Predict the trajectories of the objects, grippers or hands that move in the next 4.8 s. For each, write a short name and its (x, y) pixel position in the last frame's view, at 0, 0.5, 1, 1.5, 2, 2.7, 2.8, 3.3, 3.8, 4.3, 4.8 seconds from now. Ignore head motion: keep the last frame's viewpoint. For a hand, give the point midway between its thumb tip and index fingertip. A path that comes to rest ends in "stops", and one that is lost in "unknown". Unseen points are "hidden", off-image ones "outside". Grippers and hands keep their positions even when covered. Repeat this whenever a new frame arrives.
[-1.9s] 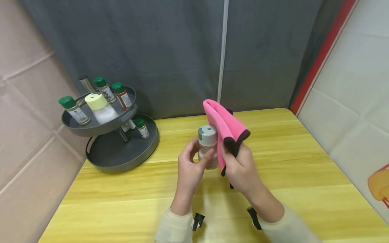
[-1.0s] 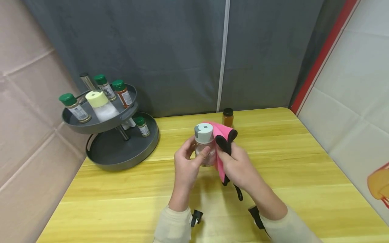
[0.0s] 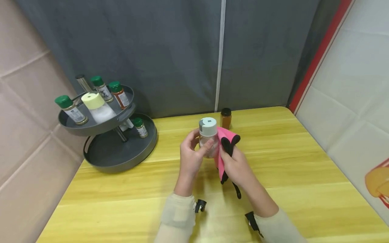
pink cloth with black trim: (226, 146) (224, 121) (225, 143) (224, 128) (225, 133) (224, 130) (225, 124) (224, 137) (219, 154) (226, 124) (224, 143)
left hand: (209, 134) (211, 136) (209, 135) (212, 136) (211, 137) (212, 138) (213, 139) (210, 138) (203, 134) (215, 140) (210, 139)
right hand: (218, 146) (219, 124) (217, 149) (220, 128) (219, 138) (220, 132) (222, 126) (218, 141) (218, 147) (226, 128) (220, 144)

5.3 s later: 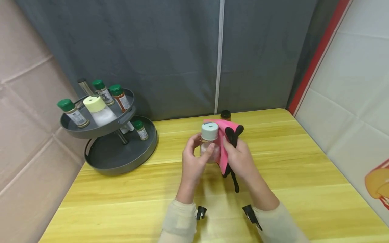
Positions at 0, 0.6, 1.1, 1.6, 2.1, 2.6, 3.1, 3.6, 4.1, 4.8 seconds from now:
pink cloth with black trim: (224, 140) (221, 138) (221, 150) (222, 121) (218, 154) (225, 122) (218, 155) (222, 131) (220, 144) (225, 126)
right hand: (222, 136) (218, 140) (217, 142) (220, 126) (216, 147) (222, 126) (216, 151) (220, 133) (217, 151) (225, 131)

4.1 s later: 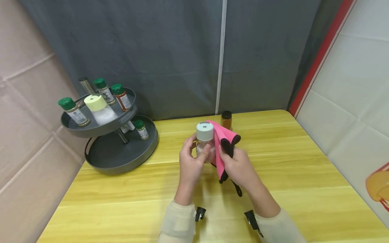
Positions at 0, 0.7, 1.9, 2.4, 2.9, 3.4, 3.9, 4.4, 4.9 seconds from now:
pink cloth with black trim: (221, 144) (226, 127) (228, 128) (221, 152) (225, 141) (223, 155) (225, 130) (224, 148) (226, 131)
right hand: (218, 151) (227, 132) (227, 134) (217, 148) (224, 134) (221, 144) (226, 132) (221, 144) (225, 136)

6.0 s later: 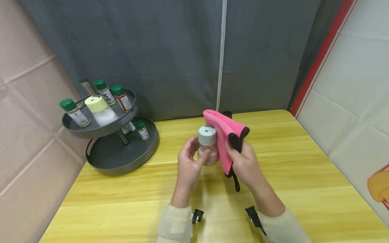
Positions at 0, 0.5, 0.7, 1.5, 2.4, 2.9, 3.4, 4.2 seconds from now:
clear salt shaker with pale blue cap: (208, 146) (210, 144) (208, 143) (212, 137) (206, 137) (205, 141) (198, 141) (201, 144)
pink cloth with black trim: (226, 136) (227, 147) (227, 152) (228, 159) (224, 162) (231, 155) (224, 163) (226, 163)
left hand: (206, 143) (208, 143) (208, 141) (214, 136) (211, 136) (209, 140) (203, 142) (205, 143)
right hand: (224, 138) (224, 147) (226, 145) (235, 148) (231, 148) (237, 143) (232, 149) (233, 149)

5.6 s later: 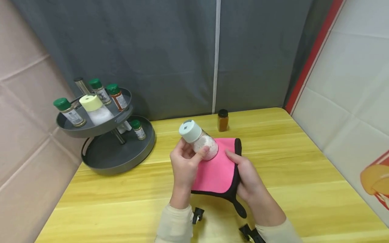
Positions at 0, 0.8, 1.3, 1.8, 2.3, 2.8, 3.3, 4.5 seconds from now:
clear salt shaker with pale blue cap: (199, 140) (192, 138) (191, 138) (197, 140) (192, 138) (197, 139) (191, 140) (198, 139)
pink cloth with black trim: (216, 166) (224, 159) (218, 163) (222, 155) (223, 163) (217, 162) (224, 158) (217, 164)
left hand: (203, 140) (197, 137) (195, 137) (200, 139) (197, 139) (201, 139) (195, 141) (203, 139)
right hand: (222, 149) (233, 142) (224, 146) (225, 141) (231, 146) (216, 146) (230, 142) (217, 149)

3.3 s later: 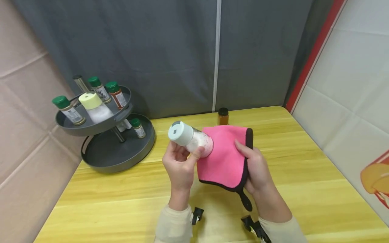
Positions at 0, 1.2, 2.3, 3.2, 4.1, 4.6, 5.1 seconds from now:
clear salt shaker with pale blue cap: (191, 139) (198, 137) (186, 138) (131, 143) (98, 143) stops
pink cloth with black trim: (224, 157) (217, 163) (216, 158) (220, 159) (216, 162) stops
left hand: (196, 140) (203, 138) (189, 139) (132, 141) (93, 139) (92, 140) (90, 138)
right hand: (231, 141) (217, 147) (222, 143) (228, 144) (222, 148) stops

